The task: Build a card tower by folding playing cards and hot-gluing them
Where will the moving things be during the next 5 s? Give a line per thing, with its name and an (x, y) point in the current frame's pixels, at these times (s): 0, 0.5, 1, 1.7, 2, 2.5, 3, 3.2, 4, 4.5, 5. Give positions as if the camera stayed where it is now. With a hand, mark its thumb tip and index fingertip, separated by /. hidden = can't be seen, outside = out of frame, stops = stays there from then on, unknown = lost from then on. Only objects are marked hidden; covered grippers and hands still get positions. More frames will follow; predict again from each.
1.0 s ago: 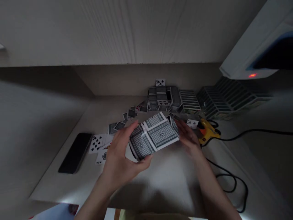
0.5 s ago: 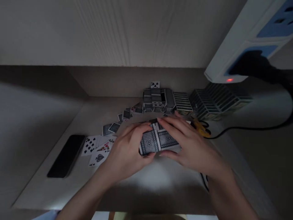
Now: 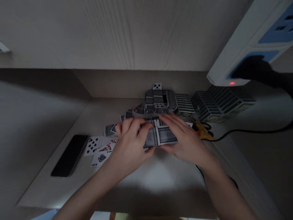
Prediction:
left hand: (150, 143)/(150, 128) (152, 138)/(154, 124) (159, 148)/(155, 118) (151, 155)/(157, 145) (149, 156)/(157, 146) (148, 154)/(156, 146) (149, 155)/(156, 145) (148, 155)/(156, 145) (147, 152)/(156, 144) (149, 154)/(157, 144) (149, 147)/(156, 145)
right hand: (161, 142)/(158, 118) (162, 136)/(158, 116) (163, 140)/(160, 122) (163, 148)/(157, 142) (162, 155)/(163, 147) (156, 156)/(158, 153) (158, 155)/(156, 154) (159, 154)/(156, 153) (157, 152)/(156, 152) (158, 153)/(157, 154) (159, 155)/(158, 159)

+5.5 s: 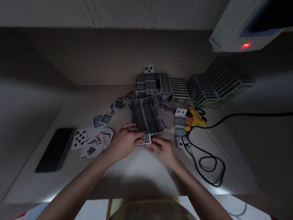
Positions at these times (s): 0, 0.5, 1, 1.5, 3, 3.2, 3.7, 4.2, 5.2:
left hand: (144, 140)/(147, 134) (144, 138)/(147, 137) (143, 137)/(146, 139) (137, 145)/(150, 136) (139, 143)/(139, 143) (139, 144)/(138, 144) stops
right hand: (148, 143)/(146, 144) (148, 144)/(146, 144) (147, 141)/(147, 142) (149, 140)/(150, 141) (150, 139)/(151, 141) (149, 138)/(151, 141) (149, 138)/(152, 141) (150, 136)/(151, 142) (150, 140)/(150, 140)

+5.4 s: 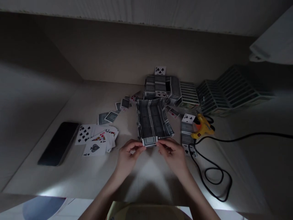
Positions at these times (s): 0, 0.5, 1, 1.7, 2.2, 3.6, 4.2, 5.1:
left hand: (144, 147)/(144, 147) (143, 147)/(144, 147) (144, 146)/(145, 147) (143, 146)/(144, 147) (144, 147)/(145, 147) (144, 143)/(142, 144) (153, 139)/(157, 137) (152, 144)/(156, 135)
right hand: (158, 144)/(155, 143) (158, 145)/(154, 144) (156, 146)/(150, 135) (156, 143)/(155, 140) (153, 142)/(149, 138) (163, 142)/(160, 141) (157, 141)/(155, 142) (158, 141)/(157, 146)

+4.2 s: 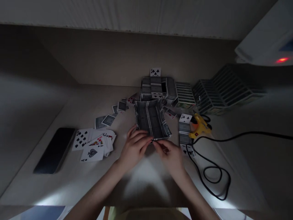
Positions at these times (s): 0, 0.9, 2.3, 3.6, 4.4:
left hand: (151, 141)/(155, 139) (150, 146)/(154, 137) (150, 146)/(154, 138) (149, 143)/(153, 139) (154, 130)/(148, 140)
right hand: (155, 143)/(153, 144) (156, 142)/(156, 148) (158, 145)/(156, 152) (154, 143)/(152, 144) (160, 138)/(159, 145)

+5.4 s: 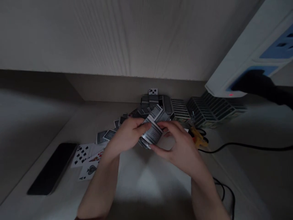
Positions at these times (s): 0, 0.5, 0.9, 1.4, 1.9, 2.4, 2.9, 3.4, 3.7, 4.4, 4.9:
open tray made of playing cards: (146, 122) (147, 123) (146, 126) (146, 125) (150, 127) (148, 128) (143, 133) (140, 132) stops
left hand: (151, 124)/(149, 133) (155, 129)/(155, 139) (157, 144)/(163, 138) (158, 140)/(164, 137) (153, 145)/(162, 140) (155, 149)/(161, 145) (150, 163)/(153, 158) (156, 149)/(150, 156) stops
right hand: (153, 144)/(157, 126) (163, 145)/(162, 129) (166, 142)/(164, 128) (167, 142)/(166, 128) (161, 145)/(168, 133) (162, 151)/(166, 137) (153, 160)/(158, 146) (153, 159)/(157, 148) stops

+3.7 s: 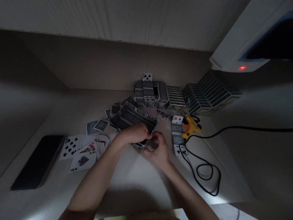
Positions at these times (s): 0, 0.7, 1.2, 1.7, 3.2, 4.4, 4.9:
right hand: (148, 147)/(151, 137) (148, 147)/(151, 137) (148, 146)/(152, 137) (149, 146)/(150, 139) (149, 147)/(150, 145) stops

